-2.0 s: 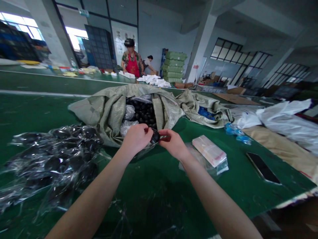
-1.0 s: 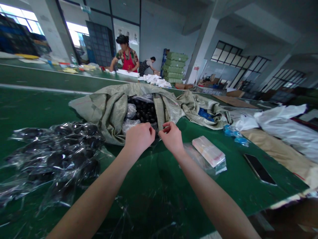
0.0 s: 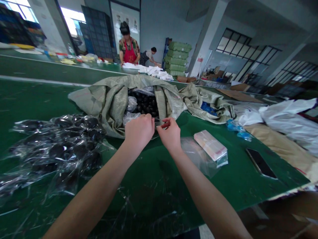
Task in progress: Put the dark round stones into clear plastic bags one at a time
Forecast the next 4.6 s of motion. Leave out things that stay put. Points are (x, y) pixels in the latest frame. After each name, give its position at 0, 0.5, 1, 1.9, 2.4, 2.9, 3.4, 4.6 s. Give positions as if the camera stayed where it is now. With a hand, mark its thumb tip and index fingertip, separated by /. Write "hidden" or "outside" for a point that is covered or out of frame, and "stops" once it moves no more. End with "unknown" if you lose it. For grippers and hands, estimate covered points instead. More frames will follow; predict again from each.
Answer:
dark round stone: hidden hidden (159, 138) (156, 143) (154, 145) (151, 144) (150, 143) (152, 147)
clear plastic bag: (156, 131) (156, 132) (158, 136) (162, 134) (156, 142) (154, 141) (151, 142) (154, 145)
left hand: (153, 120)/(149, 123) (153, 124)/(149, 126) (155, 129)/(151, 130) (157, 132)/(155, 134) (151, 135)/(147, 137) (150, 132)/(147, 136) (150, 131)/(145, 135) (155, 133)/(150, 138)
right hand: (161, 126)/(164, 121) (161, 130)/(164, 125) (155, 141)/(159, 132) (172, 126)/(172, 129) (162, 138)/(162, 139) (164, 135)/(162, 135) (159, 143)/(158, 137) (161, 137)/(160, 138)

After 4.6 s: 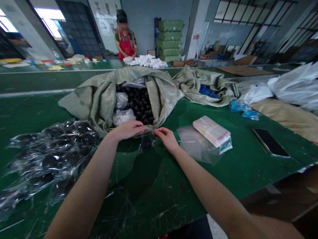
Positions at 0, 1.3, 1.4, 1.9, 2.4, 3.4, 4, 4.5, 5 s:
dark round stone: (146, 143) (148, 146) (148, 146) (149, 145) (150, 142) (153, 140) (149, 144) (151, 143) (150, 146)
clear plastic bag: (148, 140) (149, 143) (150, 143) (151, 143) (151, 140) (154, 140) (150, 143) (152, 142) (152, 145)
left hand: (147, 128)/(143, 134) (156, 130)/(155, 133) (155, 130)/(154, 132) (155, 129)/(155, 130) (141, 115)/(142, 116) (148, 135)/(148, 137) (144, 139)/(144, 141) stops
right hand: (155, 131)/(155, 132) (157, 131)/(154, 131) (157, 131)/(154, 131) (157, 131)/(155, 132) (160, 129)/(158, 131) (163, 127)/(162, 129) (156, 142)/(157, 138) (160, 139)/(159, 136) (158, 137)/(158, 136)

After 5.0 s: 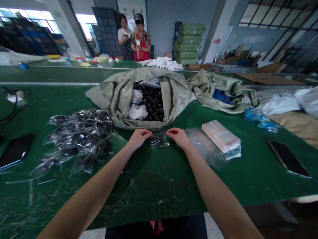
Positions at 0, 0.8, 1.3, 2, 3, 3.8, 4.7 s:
left hand: (153, 134)/(153, 135) (152, 133)/(151, 134) (150, 128)/(149, 133) (152, 136)/(152, 137) (155, 140)/(153, 142) (156, 144)/(152, 141) (156, 137)/(153, 138)

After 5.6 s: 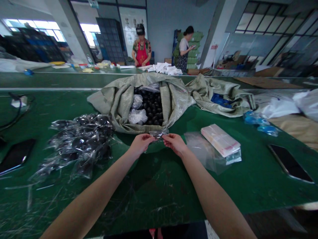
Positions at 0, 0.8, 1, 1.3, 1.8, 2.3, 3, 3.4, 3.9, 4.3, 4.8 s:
dark round stone: hidden hidden hidden hidden (155, 141) (154, 148) (155, 140) (155, 134) (163, 141) (170, 137) (173, 139)
clear plastic bag: hidden hidden hidden hidden (193, 147) (171, 132) (161, 128) (161, 131) (156, 129) (159, 132) (163, 131)
left hand: (157, 137)/(153, 139) (98, 123)/(96, 123) (132, 121)/(130, 120) (161, 123)/(158, 123) (159, 142)/(156, 138) (154, 154)/(158, 147) (156, 128)/(156, 130) (157, 127)/(158, 129) (151, 123)/(154, 126) (160, 131)/(160, 135) (161, 134)/(160, 139)
right hand: (162, 136)/(165, 138) (163, 136)/(162, 139) (166, 134)/(164, 137) (183, 134)/(184, 133) (193, 132)/(190, 134) (176, 131)/(172, 127) (172, 135)/(175, 139) (154, 142)/(157, 139) (162, 145)/(164, 138) (162, 136)/(165, 134) (169, 134)/(169, 134)

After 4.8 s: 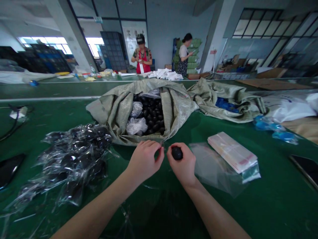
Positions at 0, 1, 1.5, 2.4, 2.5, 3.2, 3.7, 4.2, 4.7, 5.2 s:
dark round stone: (177, 153) (172, 119) (172, 118) (162, 124) (162, 126) (157, 146) (160, 139) (164, 122) (166, 121) (167, 122)
clear plastic bag: (164, 145) (160, 117) (161, 116) (157, 120) (157, 121) (158, 121) (158, 119) (158, 123) stops
left hand: (162, 149)/(160, 154) (156, 116)/(153, 123) (157, 115)/(153, 123) (156, 116)/(153, 123) (157, 117)/(153, 123) (155, 118)/(153, 124) (153, 117)/(151, 123) (157, 117)/(153, 124) (156, 117)/(154, 123) (156, 121)/(157, 125)
right hand: (171, 148)/(171, 148) (169, 117)/(169, 115) (169, 117)/(169, 115) (166, 123)/(162, 122) (165, 124)/(162, 123) (160, 129)/(159, 129) (160, 145)/(159, 137) (158, 123)/(162, 123) (159, 121)/(162, 121) (163, 121)/(162, 122)

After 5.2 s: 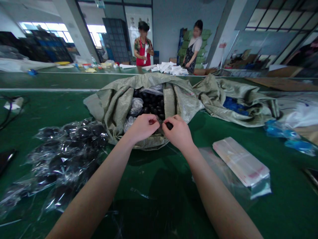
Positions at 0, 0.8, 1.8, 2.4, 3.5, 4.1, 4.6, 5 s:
dark round stone: (169, 125) (173, 123) (170, 119) (167, 125) (161, 123) (164, 119) stops
clear plastic bag: (160, 128) (163, 122) (160, 128) (164, 127) (159, 120) (161, 125) stops
left hand: (157, 124)/(158, 127) (159, 120)/(157, 123) (157, 121)/(158, 119) (159, 123)/(161, 122) (155, 117)/(156, 118) (156, 118)/(157, 119) (159, 119)/(159, 120) (159, 121)/(159, 118)
right hand: (165, 123)/(164, 124) (173, 120)/(173, 122) (165, 124)/(161, 125) (165, 127)/(160, 119) (162, 128)/(162, 121) (165, 121)/(169, 115) (164, 122)/(168, 117) (164, 119)/(171, 116)

